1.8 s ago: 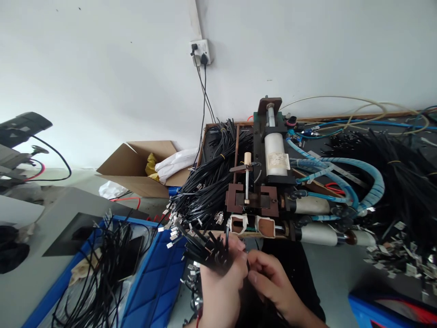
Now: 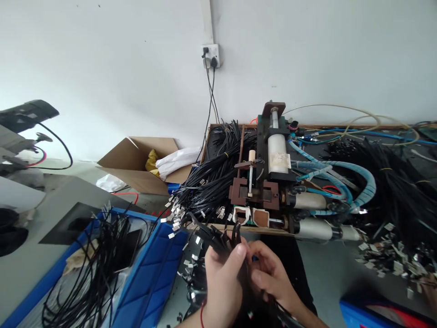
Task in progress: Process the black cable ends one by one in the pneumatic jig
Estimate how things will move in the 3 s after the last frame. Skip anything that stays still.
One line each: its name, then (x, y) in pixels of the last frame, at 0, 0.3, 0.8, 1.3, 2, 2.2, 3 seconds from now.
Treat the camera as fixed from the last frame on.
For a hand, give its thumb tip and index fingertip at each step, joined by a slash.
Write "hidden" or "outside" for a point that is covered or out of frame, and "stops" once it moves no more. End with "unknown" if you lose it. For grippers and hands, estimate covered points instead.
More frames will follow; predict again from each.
bundle of black cables: (232, 260) (234, 260) (220, 261) (216, 262) (204, 265) (202, 265) (228, 275)
left hand: (245, 243)/(240, 247) (239, 239)/(237, 241) (235, 256)/(236, 256) (230, 254)/(232, 256) (215, 259)/(218, 260) (214, 258)/(216, 260) (222, 243)/(225, 245)

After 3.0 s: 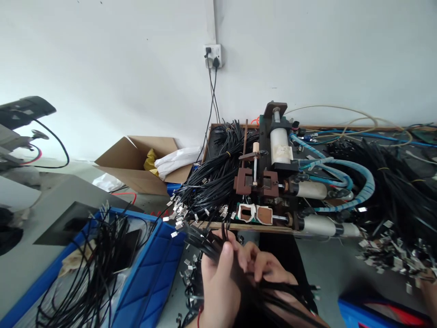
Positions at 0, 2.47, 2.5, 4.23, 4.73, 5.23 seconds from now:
bundle of black cables: (236, 272) (246, 263) (244, 266) (249, 243) (243, 241) (238, 245)
left hand: (229, 240)/(232, 242) (242, 239)/(242, 245) (242, 238)/(242, 245) (247, 227)/(241, 239) (256, 235)/(250, 241) (256, 231)/(247, 240)

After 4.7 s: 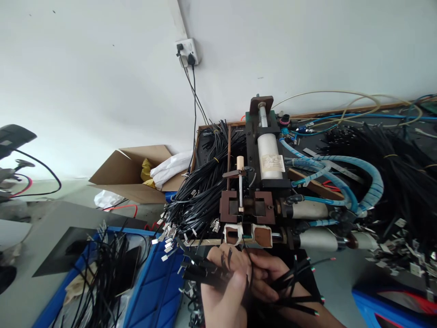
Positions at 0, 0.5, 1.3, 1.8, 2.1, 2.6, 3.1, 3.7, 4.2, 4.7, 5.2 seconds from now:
bundle of black cables: (225, 282) (223, 283) (230, 290) (231, 299) (231, 296) (233, 288) (236, 285) (224, 282) (206, 284) (206, 281) (205, 277)
left hand: (239, 274)/(235, 279) (237, 273)/(231, 278) (240, 271)/(233, 273) (232, 278)/(232, 290) (252, 294)/(248, 297) (255, 286)/(249, 287) (251, 271)/(238, 267) (243, 270)/(233, 265) (227, 270)/(221, 263) (221, 274)/(214, 268) (216, 277)/(212, 266)

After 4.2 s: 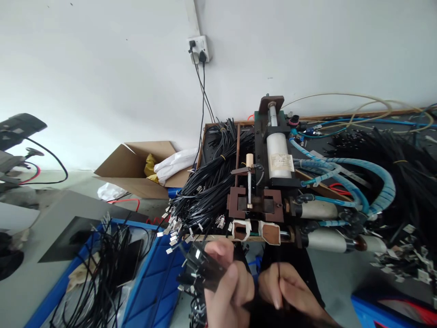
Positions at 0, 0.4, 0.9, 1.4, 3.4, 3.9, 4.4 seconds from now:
bundle of black cables: (215, 275) (214, 273) (212, 269) (231, 282) (224, 282) (222, 281) (241, 289)
left hand: (236, 263)/(229, 256) (231, 266)/(223, 260) (226, 268)/(221, 258) (233, 264)/(230, 256) (228, 258)/(220, 255) (228, 259)/(221, 257) (232, 258)/(230, 253)

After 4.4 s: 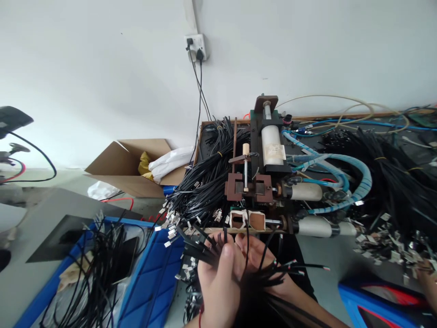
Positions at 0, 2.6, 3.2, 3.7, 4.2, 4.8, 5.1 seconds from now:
bundle of black cables: (238, 272) (234, 270) (236, 263) (236, 262) (235, 257) (224, 254) (221, 255)
left hand: (230, 243)/(228, 240) (231, 244)/(230, 247) (244, 241)/(240, 247) (246, 239)/(241, 244) unknown
right hand: (248, 250)/(244, 255) (251, 259)/(248, 270) (243, 267)/(243, 263) (246, 255)/(247, 261) (259, 257)/(262, 266) (260, 238)/(256, 253) (257, 237)/(255, 254)

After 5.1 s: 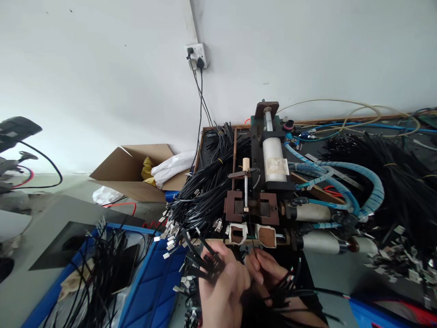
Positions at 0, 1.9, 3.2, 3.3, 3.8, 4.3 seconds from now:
bundle of black cables: (220, 273) (219, 286) (222, 275) (221, 272) (234, 295) (240, 295)
left hand: (234, 260)/(227, 255) (225, 268)/(221, 273) (238, 266)/(233, 272) (226, 255)/(228, 262) (229, 269)/(229, 273) (244, 264)/(236, 276)
right hand: (258, 252)/(257, 270) (256, 268)/(252, 276) (251, 247)/(251, 265) (253, 249)/(255, 274) (243, 292)/(247, 297) (245, 291)/(248, 289)

